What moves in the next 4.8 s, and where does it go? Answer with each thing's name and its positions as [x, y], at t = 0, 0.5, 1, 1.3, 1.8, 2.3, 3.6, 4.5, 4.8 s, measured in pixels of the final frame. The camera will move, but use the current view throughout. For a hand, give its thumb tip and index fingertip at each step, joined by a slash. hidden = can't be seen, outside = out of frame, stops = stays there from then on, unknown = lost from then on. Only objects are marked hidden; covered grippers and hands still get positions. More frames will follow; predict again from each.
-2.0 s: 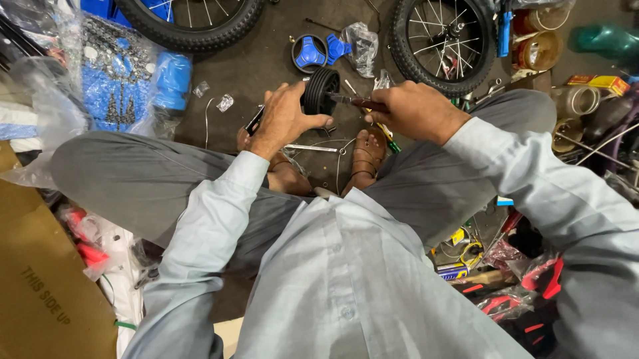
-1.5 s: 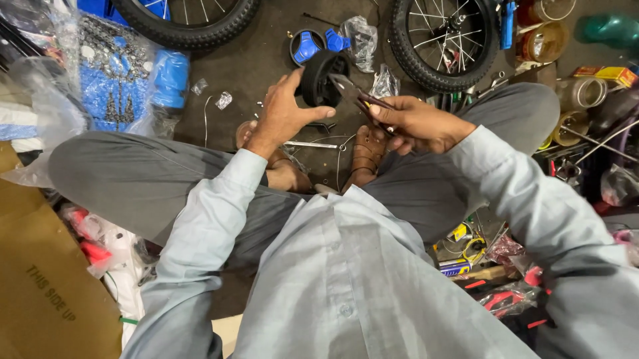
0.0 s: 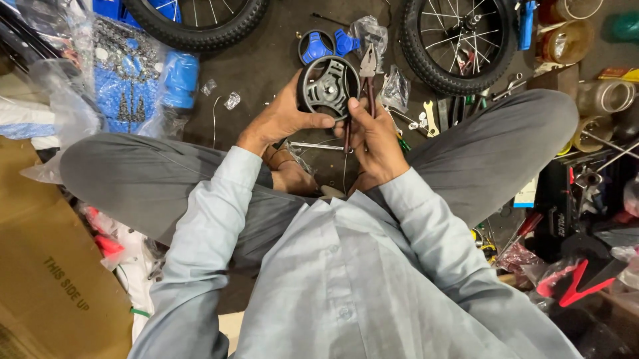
black training wheel: [329, 88] [330, 85] [332, 85] [336, 82] [336, 83] [337, 89] [361, 117] [335, 91] [336, 92]
pliers with dark red handles: [368, 85] [376, 91] [376, 115] [379, 111] [383, 113] [378, 116] [343, 48] [391, 116] [391, 116]
left hand: [331, 124]/[327, 71] [334, 123]/[322, 69] [338, 130]/[324, 67] [339, 128]/[318, 61] [336, 127]/[322, 63] [335, 127]/[325, 67] [347, 152]/[356, 120] [347, 137]/[331, 70] [350, 136]/[331, 70]
right hand: [354, 100]/[358, 106] [380, 125]/[373, 124] [391, 143]/[387, 126] [394, 139]/[390, 118] [395, 136]/[391, 119] [388, 139]/[388, 119] [364, 87]/[358, 76] [416, 144]/[413, 128] [415, 145]/[406, 125]

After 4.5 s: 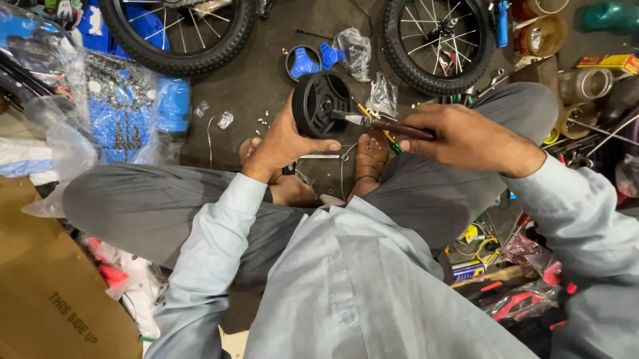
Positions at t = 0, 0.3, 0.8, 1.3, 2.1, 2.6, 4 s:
black training wheel: [321, 106] [323, 107] [323, 110] [322, 112] [317, 109] [316, 107] [276, 34]
pliers with dark red handles: [377, 124] [377, 124] [375, 128] [374, 130] [365, 117] [374, 104] [337, 91]
left hand: [338, 148]/[316, 87] [340, 147]/[315, 87] [339, 142]/[310, 91] [339, 144]/[311, 96] [340, 139]/[310, 94] [336, 145]/[325, 115] [290, 66]/[272, 34]
right hand: [403, 148]/[399, 134] [402, 149]/[391, 132] [400, 151]/[393, 130] [391, 152]/[394, 131] [408, 126]/[396, 121] [422, 111]/[407, 100] [344, 67]/[334, 56]

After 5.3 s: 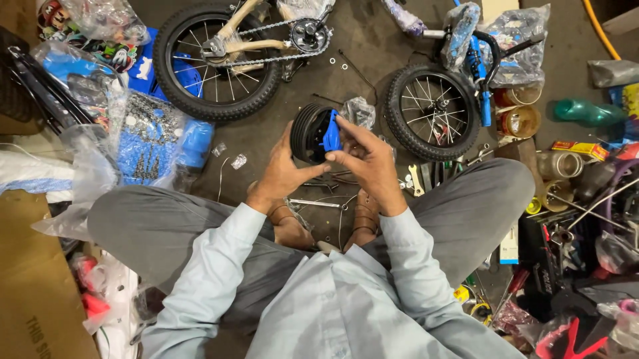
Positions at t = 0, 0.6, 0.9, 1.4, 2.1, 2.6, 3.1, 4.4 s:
black training wheel: [313, 134] [316, 136] [319, 137] [323, 140] [320, 144] [320, 148] [323, 154] [307, 144]
blue hub cap: [332, 134] [328, 137] [329, 137] [329, 141] [322, 145] [323, 151] [324, 159] [306, 144]
left hand: [330, 168]/[311, 121] [329, 169]/[305, 121] [333, 171]/[315, 124] [334, 176]/[321, 124] [302, 140]/[312, 132] [303, 141]/[306, 136] [309, 147]/[305, 136] [317, 147]/[299, 130]
right hand: [328, 160]/[338, 118] [322, 159]/[336, 125] [322, 157]/[342, 117] [321, 156]/[331, 124] [311, 159]/[325, 131] [324, 154]/[333, 126] [339, 145]/[331, 129] [328, 128]/[321, 124]

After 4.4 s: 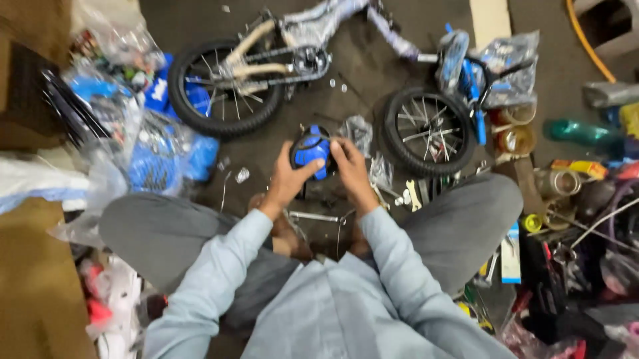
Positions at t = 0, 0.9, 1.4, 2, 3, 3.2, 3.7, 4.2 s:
black training wheel: [313, 157] [239, 185] [227, 186] [214, 172] stops
black training wheel: [315, 134] [315, 134] [316, 128] [295, 119] [246, 120] [249, 123] [256, 121] [273, 117]
blue hub cap: [313, 158] [242, 185] [230, 186] [215, 172] stops
blue hub cap: [315, 132] [315, 132] [317, 127] [295, 119] [245, 120] [249, 122] [256, 117] [273, 115]
green-handled screwdriver: hidden [368, 187] [368, 187] [354, 180] [366, 190] [366, 185] [321, 174] [366, 167]
left hand: [322, 161]/[307, 146] [244, 177]/[230, 173] [228, 182]/[208, 176] [255, 105]/[287, 102] [265, 116]/[284, 107] [274, 122]/[286, 114] [250, 117]/[252, 112] [278, 127]/[271, 103]
right hand: [334, 145]/[328, 142] [332, 155]/[335, 150] [317, 161]/[319, 155] [350, 184]/[359, 180] [331, 181]/[310, 162] [328, 179]/[306, 159] [310, 181]/[299, 160] [340, 152]/[320, 133]

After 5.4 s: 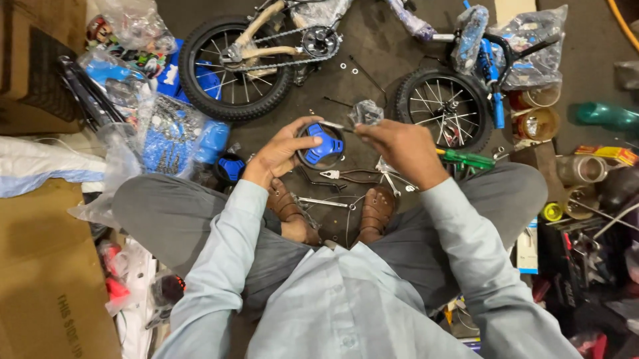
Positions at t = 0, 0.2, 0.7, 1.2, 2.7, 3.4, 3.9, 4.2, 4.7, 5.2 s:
black training wheel: [321, 146] [324, 152] [320, 154] [316, 180] [309, 152] [308, 140] [292, 122] [286, 121] [286, 115] [311, 107]
blue hub cap: [321, 145] [324, 148] [324, 153] [335, 217] [312, 155] [371, 122] [350, 132] [354, 125] [355, 134] [355, 134]
green-handled screwdriver: [414, 147] [416, 146] [424, 139] [374, 149] [393, 157] stops
black metal wheel bracket: [323, 182] [323, 182] [323, 182] [323, 182] [323, 182] [323, 182] [323, 182] [323, 182] [310, 168] [349, 134]
left hand: [317, 138]/[321, 117] [323, 146]/[328, 126] [324, 166]/[328, 132] [309, 195]/[328, 168] [316, 152]/[313, 137] [310, 142]/[301, 122] [293, 122]/[281, 113] [288, 119]/[275, 113] [287, 114]/[276, 107] [291, 99]/[308, 98]
right hand: [364, 140]/[359, 129] [365, 145]/[354, 131] [366, 149]/[351, 132] [355, 160]/[348, 159] [318, 167]/[309, 146] [358, 135]/[366, 116] [344, 160]/[351, 141] [352, 151]/[355, 133] [326, 177]/[323, 172] [354, 125]/[345, 133]

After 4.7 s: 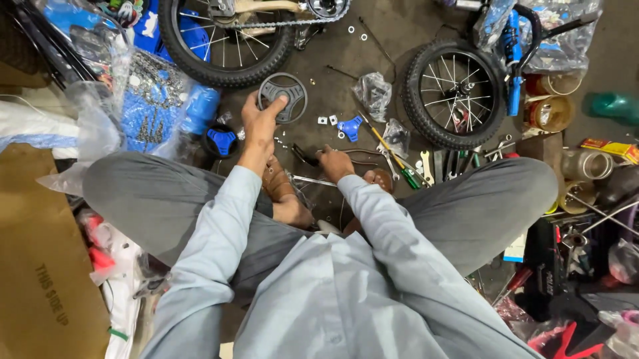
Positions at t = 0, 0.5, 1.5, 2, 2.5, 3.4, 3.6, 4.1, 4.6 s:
black training wheel: [283, 98] [310, 94] [266, 117] [278, 123] [275, 127] [306, 143] [318, 164] [318, 129] [282, 89]
black metal wheel bracket: [306, 157] [349, 129] [333, 138] [323, 146] [311, 143] [339, 177] [362, 202] [338, 181] [276, 130]
left hand: [284, 98]/[272, 88] [289, 84]/[307, 83] [265, 82]/[286, 106] [271, 86]/[299, 114] [263, 93]/[287, 117] [304, 114]/[316, 114] [325, 151]/[329, 134] [282, 118]/[306, 131] [270, 91]/[279, 99]
right hand: [322, 161]/[320, 156] [356, 113]/[346, 121] [332, 124]/[324, 109] [308, 146]/[303, 132] [307, 151]/[302, 136] [326, 154]/[326, 157] [332, 154]/[340, 186] [325, 143]/[315, 159] [338, 143]/[340, 143]

